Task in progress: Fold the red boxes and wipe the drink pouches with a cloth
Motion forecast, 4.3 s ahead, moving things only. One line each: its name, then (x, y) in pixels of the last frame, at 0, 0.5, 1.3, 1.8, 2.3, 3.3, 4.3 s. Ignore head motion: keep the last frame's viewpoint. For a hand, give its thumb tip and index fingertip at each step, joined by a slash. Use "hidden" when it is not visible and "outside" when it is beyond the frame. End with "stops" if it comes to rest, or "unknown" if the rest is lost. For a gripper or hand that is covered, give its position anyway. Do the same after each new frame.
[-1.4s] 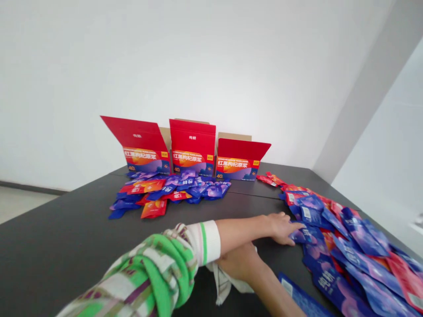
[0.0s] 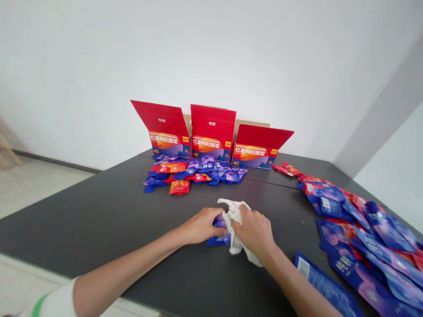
white cloth: (235, 225) (237, 239) (239, 229) (219, 242) (232, 228) (254, 207) (236, 217)
blue drink pouch: (220, 232) (218, 230) (215, 243) (207, 241) (216, 238) (223, 220) (220, 231)
left hand: (227, 233)/(228, 224) (224, 227)/(224, 214) (224, 225)/(222, 205) (216, 252)/(219, 230) (216, 253)/(219, 229) (205, 222)/(216, 221) (204, 248)/(220, 246)
right hand: (235, 222)/(239, 217) (238, 225)/(241, 221) (238, 217)/(240, 210) (223, 235)/(227, 226) (229, 230)/(233, 221) (252, 202)/(256, 199) (234, 219)/(237, 212)

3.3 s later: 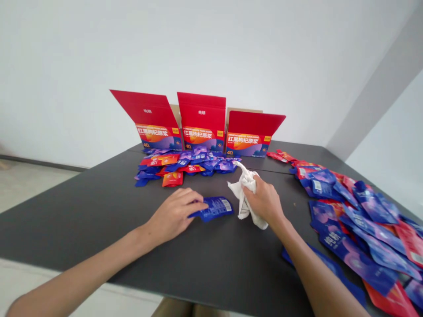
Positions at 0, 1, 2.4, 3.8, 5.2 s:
white cloth: (247, 194) (229, 205) (223, 215) (217, 224) (249, 200)
blue drink pouch: (214, 208) (213, 218) (205, 218) (237, 205) (172, 158)
left hand: (197, 211)/(209, 209) (198, 236)/(214, 232) (198, 229)/(198, 217) (212, 217)/(208, 231) (174, 155)/(168, 166)
right hand: (244, 189)/(249, 186) (227, 207)/(230, 200) (220, 214)/(226, 208) (225, 213)/(230, 205) (249, 191)/(254, 192)

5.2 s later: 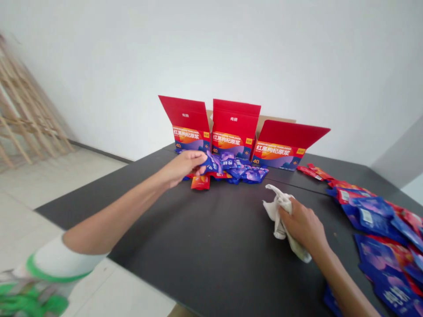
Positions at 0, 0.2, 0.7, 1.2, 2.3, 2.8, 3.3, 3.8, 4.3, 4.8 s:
white cloth: (280, 217) (276, 219) (269, 227) (262, 240) (271, 257) (287, 233) (264, 221) (247, 240) (270, 224) (290, 216)
blue drink pouch: (209, 163) (192, 150) (185, 155) hidden hidden hidden hidden hidden hidden hidden
blue drink pouch: (373, 221) (373, 221) (373, 221) (373, 221) hidden (249, 197) (248, 235) (241, 243) (253, 231) (265, 245)
left hand: (211, 160)/(204, 170) (196, 142)/(192, 147) (184, 162)/(179, 161) (260, 169)/(258, 163) unknown
right hand: (282, 207)/(286, 209) (277, 211)/(279, 210) (269, 218)/(271, 214) (264, 233)/(263, 224) (264, 238)/(264, 225) (289, 219)/(289, 217) (258, 221)/(263, 216) (257, 229)/(259, 219) (270, 218)/(275, 216) (290, 206)/(293, 207)

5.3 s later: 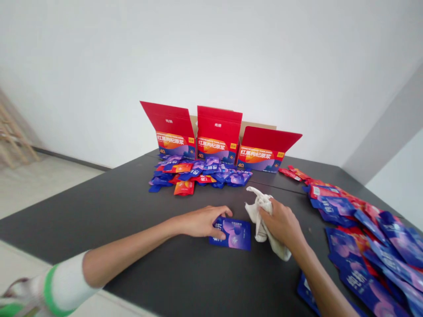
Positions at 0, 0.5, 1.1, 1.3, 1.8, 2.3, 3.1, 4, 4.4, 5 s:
white cloth: (262, 218) (239, 224) (229, 229) (238, 222) (239, 223) (259, 222) (223, 239) (240, 234) stops
blue drink pouch: (233, 233) (222, 232) (219, 234) (224, 230) (224, 230) (233, 216) (211, 229) (222, 234) (222, 236) (219, 231)
left hand: (229, 240)/(232, 220) (227, 238)/(227, 221) (228, 237)/(226, 222) (228, 237)/(225, 222) (228, 238)/(226, 222) (219, 224)/(226, 218) (218, 258)/(222, 227) (220, 258)/(221, 228) (220, 258)/(221, 227) (219, 251)/(216, 223)
right hand: (263, 208)/(267, 208) (238, 223)/(242, 217) (234, 225)/(237, 217) (237, 222)/(240, 215) (237, 221)/(240, 215) (257, 210)/(262, 209) (231, 232)/(234, 223) (235, 230)/(239, 225) (235, 232)/(238, 225) (238, 230)/(240, 223)

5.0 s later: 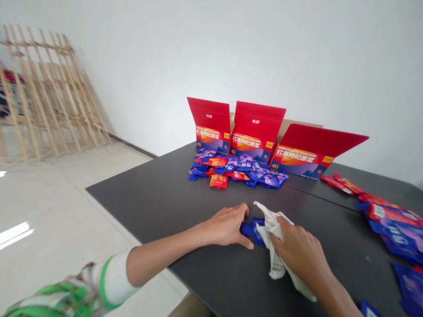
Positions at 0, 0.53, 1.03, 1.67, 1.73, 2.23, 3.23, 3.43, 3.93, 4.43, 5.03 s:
white cloth: (274, 240) (275, 232) (262, 244) (264, 234) (259, 236) (276, 228) (293, 226) (302, 229) (295, 230) (292, 233) (280, 232)
blue drink pouch: (254, 231) (260, 237) (279, 224) (278, 219) (279, 221) (263, 229) (272, 224) (258, 198) (216, 164) (221, 162) hidden
left hand: (255, 251)/(250, 221) (252, 238)/(248, 238) (252, 238)/(249, 237) (252, 238)/(251, 235) (252, 237)/(251, 235) (254, 233)/(252, 233) (256, 229)/(252, 229) (247, 188)/(245, 192) (215, 162)/(220, 163) (225, 166)/(226, 154) (373, 232)/(383, 214)
right hand: (274, 235)/(276, 227) (274, 233)/(275, 226) (272, 236)/(270, 226) (274, 235)/(269, 223) (273, 235)/(268, 223) (274, 232)/(275, 224) (293, 220)/(296, 218) (304, 219)/(308, 221) (298, 222)/(299, 218) (295, 225)/(297, 219) (283, 238)/(285, 223)

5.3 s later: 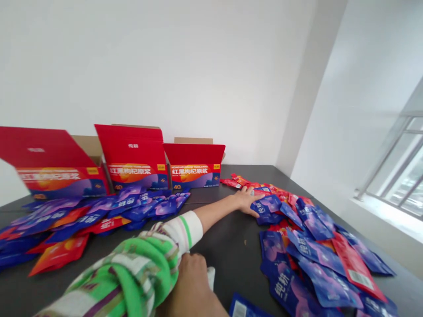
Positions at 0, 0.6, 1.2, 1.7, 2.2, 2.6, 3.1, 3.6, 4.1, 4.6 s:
white cloth: (210, 277) outside (162, 313) outside (148, 315) outside (133, 303) outside (161, 283) (147, 300)
blue drink pouch: (266, 205) (270, 200) (144, 254) outside outside outside outside outside (129, 315) outside
left hand: (258, 218)/(263, 196) (263, 200)/(261, 200) (126, 249)/(133, 247) outside outside outside outside outside outside outside
right hand: (156, 294)/(158, 276) (157, 294)/(167, 278) (157, 300)/(165, 281) outside/(141, 313) (145, 302)/(158, 276) outside/(116, 314) (132, 304)/(141, 289) (138, 309)/(147, 287) (147, 297)/(163, 278) (145, 295)/(159, 277)

